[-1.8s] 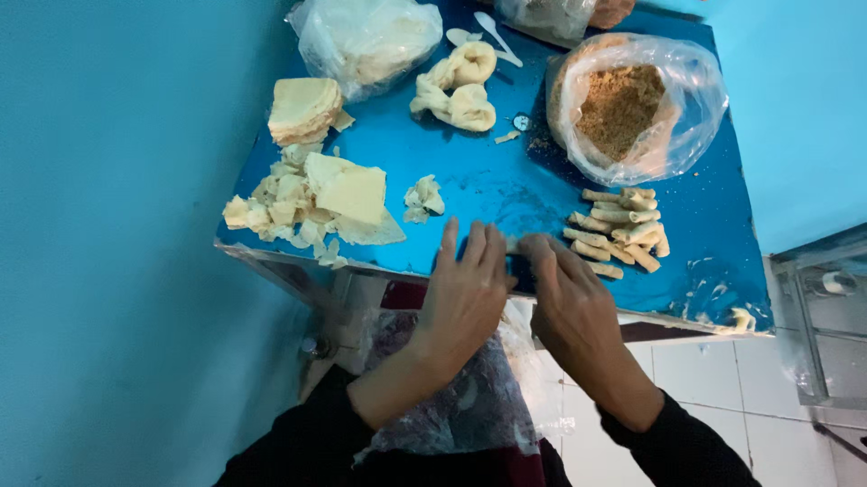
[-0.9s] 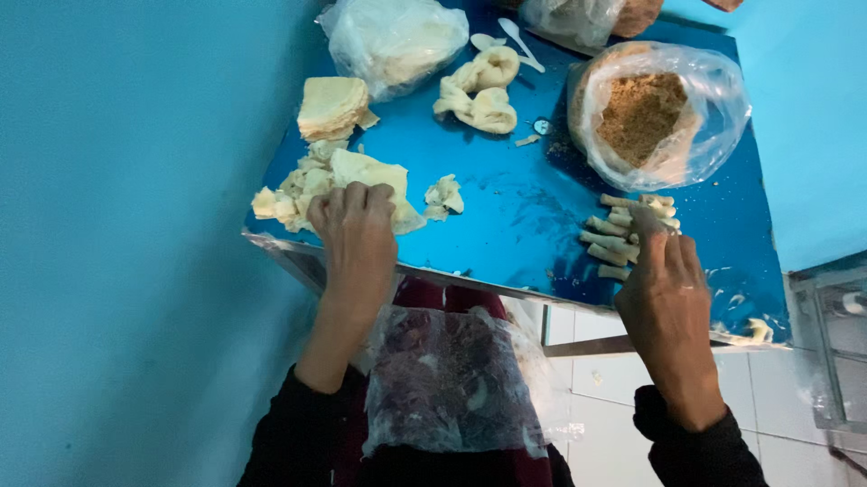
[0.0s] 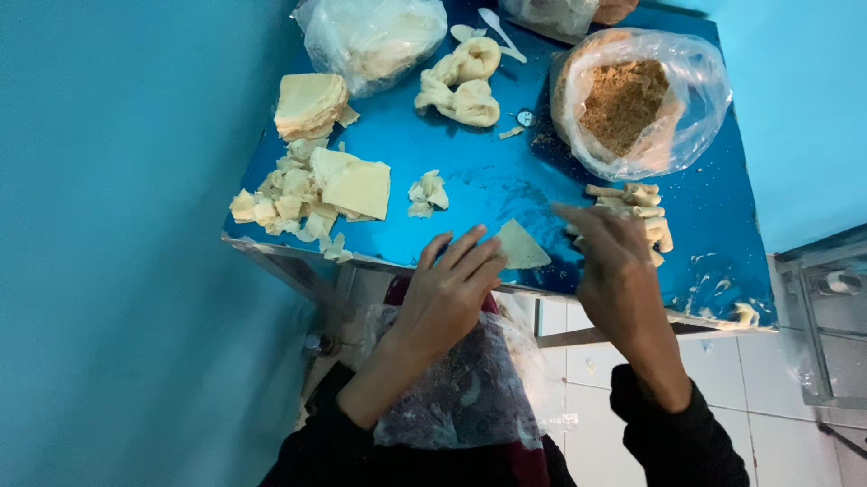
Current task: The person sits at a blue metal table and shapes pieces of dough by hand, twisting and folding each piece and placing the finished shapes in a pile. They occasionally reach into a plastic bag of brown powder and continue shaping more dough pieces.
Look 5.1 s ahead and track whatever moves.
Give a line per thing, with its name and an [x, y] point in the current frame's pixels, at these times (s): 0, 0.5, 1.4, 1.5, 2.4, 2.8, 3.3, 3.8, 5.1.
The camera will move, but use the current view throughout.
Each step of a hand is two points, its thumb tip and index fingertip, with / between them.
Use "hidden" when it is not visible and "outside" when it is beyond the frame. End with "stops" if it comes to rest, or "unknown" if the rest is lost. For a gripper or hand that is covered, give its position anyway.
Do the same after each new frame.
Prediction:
thin triangular dough wrapper: [519, 248] [519, 248] [519, 248] [519, 248] [513, 247] [517, 248] [515, 244] [516, 237] [511, 232]
left hand: [494, 282]/[502, 261] [491, 285]/[500, 263] [481, 266]/[473, 247] [486, 265]/[470, 247] [486, 256]/[475, 253] [500, 255]/[491, 248] [497, 272]/[510, 254] [498, 255]/[505, 246] [495, 246]/[500, 234]
right hand: [587, 248]/[560, 211] [559, 231]/[531, 200] [582, 105]/[607, 61] [594, 106]/[627, 65] [547, 254]/[545, 228] [560, 260]/[542, 220] [537, 255]/[537, 221] [533, 261]/[533, 223] [525, 247]/[528, 206]

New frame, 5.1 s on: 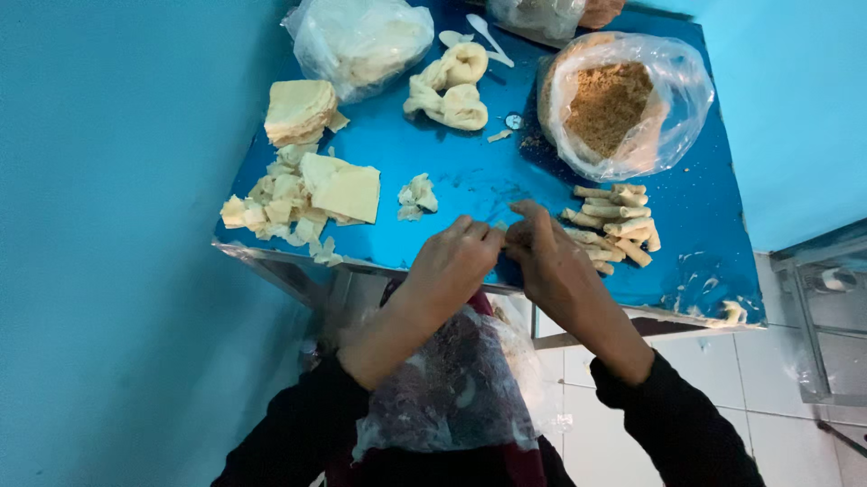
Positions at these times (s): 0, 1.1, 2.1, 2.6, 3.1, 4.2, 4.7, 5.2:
thin triangular dough wrapper: hidden hidden [483, 249] [493, 233] [504, 227] [446, 246] [481, 248] [481, 248]
pale dough wrapper sheet: hidden hidden [467, 258] [488, 247] [465, 241] [374, 195] [366, 218] [339, 203]
left hand: [485, 247]/[490, 235] [381, 213]/[372, 173] [468, 234]/[469, 236] [483, 257]/[489, 249] [441, 222]/[446, 229] [358, 193]/[345, 166] [341, 200]/[332, 191] [423, 239]/[428, 218]
right hand: [514, 247]/[516, 207] [566, 237]/[569, 194] [499, 236]/[517, 178] [506, 255]/[529, 211] [523, 232]/[532, 201] [448, 235]/[453, 168] [547, 276]/[536, 228] [747, 366]/[720, 319]

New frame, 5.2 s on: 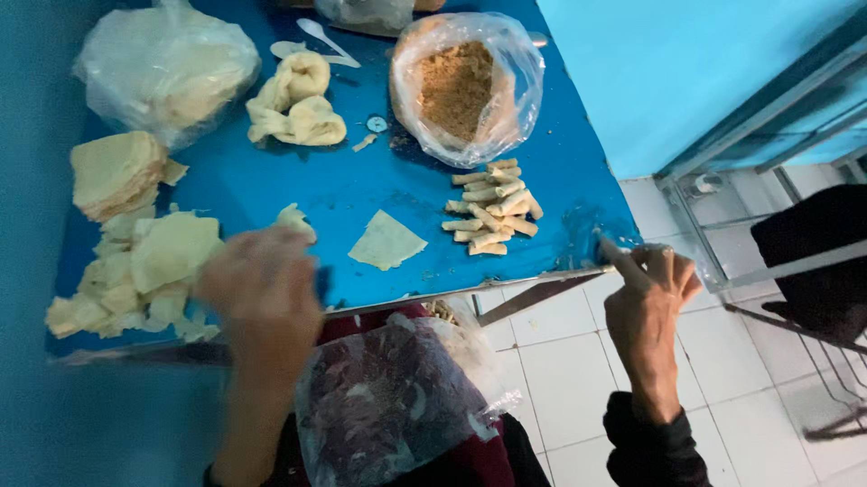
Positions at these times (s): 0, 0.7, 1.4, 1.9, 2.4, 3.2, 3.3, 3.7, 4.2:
thin triangular dough wrapper: [386, 242] [386, 242] [386, 242] [386, 242] [386, 242] [383, 244] [381, 245] [380, 235] [370, 233]
left hand: [310, 261]/[307, 238] [365, 284]/[356, 275] [360, 284]/[352, 278] [342, 271]/[322, 269] [344, 264]/[330, 265] [362, 273]/[359, 257] [359, 276]/[364, 257] [358, 268]/[365, 251] [360, 266]/[361, 254]
right hand: [636, 284]/[605, 251] [411, 234]/[348, 230] [455, 117]/[431, 102] [435, 91]/[444, 19] [361, 255]/[361, 233] [409, 241]/[390, 202] [401, 240]/[383, 204] [398, 269]/[383, 220] [386, 238]/[361, 200]

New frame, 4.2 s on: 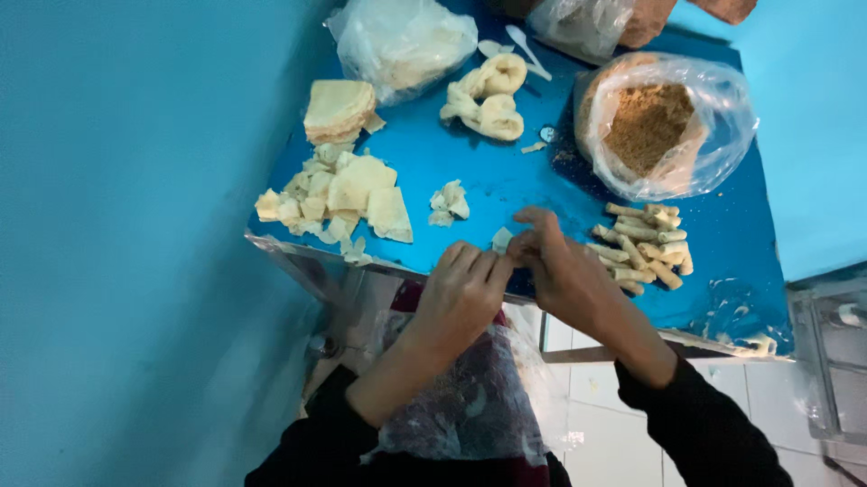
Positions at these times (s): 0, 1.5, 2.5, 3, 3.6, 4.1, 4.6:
pale dough wrapper sheet: [389, 214] [389, 214] [482, 244] [522, 256] [517, 266] [506, 261] [483, 262]
ragged thin dough wrapper: hidden hidden hidden hidden hidden [556, 245] [572, 256]
left hand: [493, 274]/[499, 264] [512, 269]/[487, 216] [474, 228]/[470, 224] [524, 267]/[516, 233] [517, 265]/[510, 243] [484, 252]/[486, 249] [475, 245]/[479, 237]
right hand: [527, 257]/[521, 215] [534, 290]/[514, 236] [496, 255]/[527, 190] [553, 271]/[595, 222] [541, 267]/[575, 220] [579, 247]/[593, 219] [598, 249]/[606, 220]

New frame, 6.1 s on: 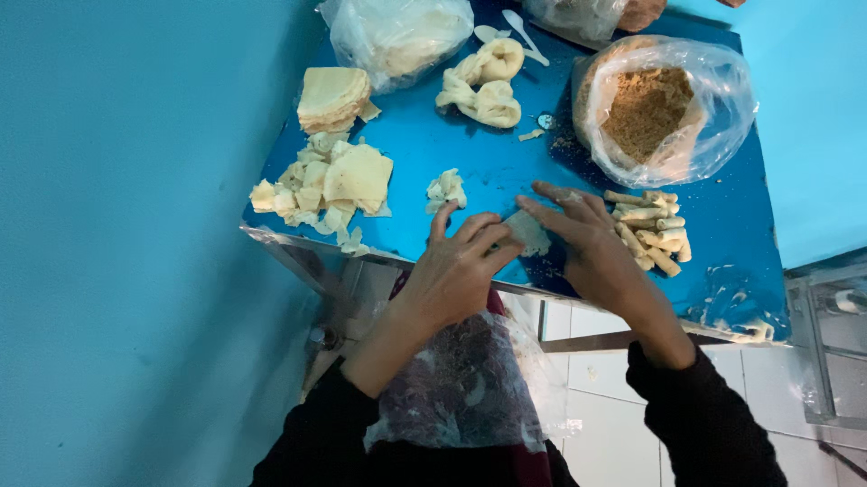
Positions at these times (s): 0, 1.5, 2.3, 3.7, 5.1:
left hand: [492, 261]/[515, 249] [507, 266]/[507, 239] [397, 235]/[417, 212] [295, 158]/[297, 158] [438, 174]/[447, 162]
right hand: [574, 248]/[519, 202] [701, 316]/[660, 281] [622, 214]/[593, 182] [573, 228]/[551, 202] [477, 185]/[484, 135]

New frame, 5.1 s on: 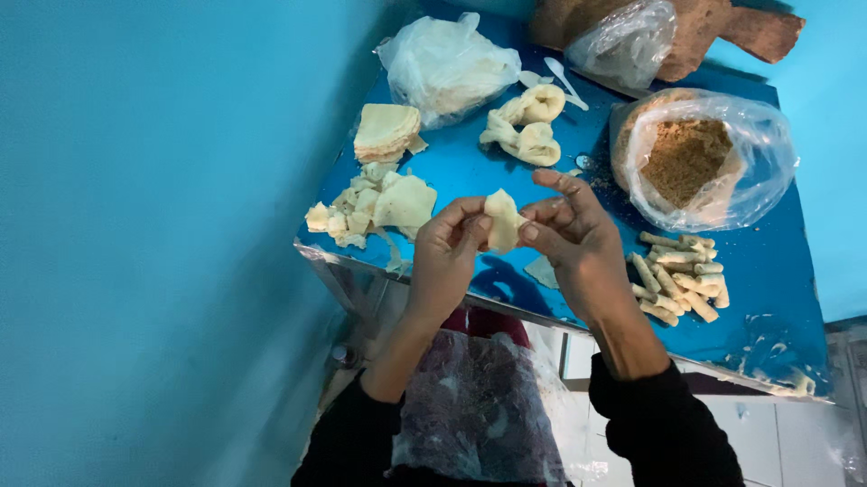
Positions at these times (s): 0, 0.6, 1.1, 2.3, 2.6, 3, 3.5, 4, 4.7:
ragged thin dough wrapper: [543, 272] [543, 272] [543, 272] [543, 272] [543, 272] [543, 272] [543, 272] [561, 277] [563, 281]
torn dough wrapper scrap: [501, 221] [520, 229] [505, 232] [450, 180] hidden hidden hidden [446, 180] [446, 180]
left hand: [485, 217]/[494, 206] [486, 220]/[496, 224] [487, 226]/[496, 225] [431, 177]/[438, 170] [438, 175]/[444, 173] [437, 155]/[445, 145] [435, 148]/[442, 157] [546, 302]/[548, 295] [540, 307]/[545, 301]
right hand: [524, 230]/[533, 183] [569, 225]/[575, 188] [535, 230]/[541, 185] [575, 262]/[576, 229] [565, 270]/[563, 232] [566, 271]/[565, 225] [564, 274]/[565, 230] [588, 277]/[592, 235] [673, 179]/[686, 148]

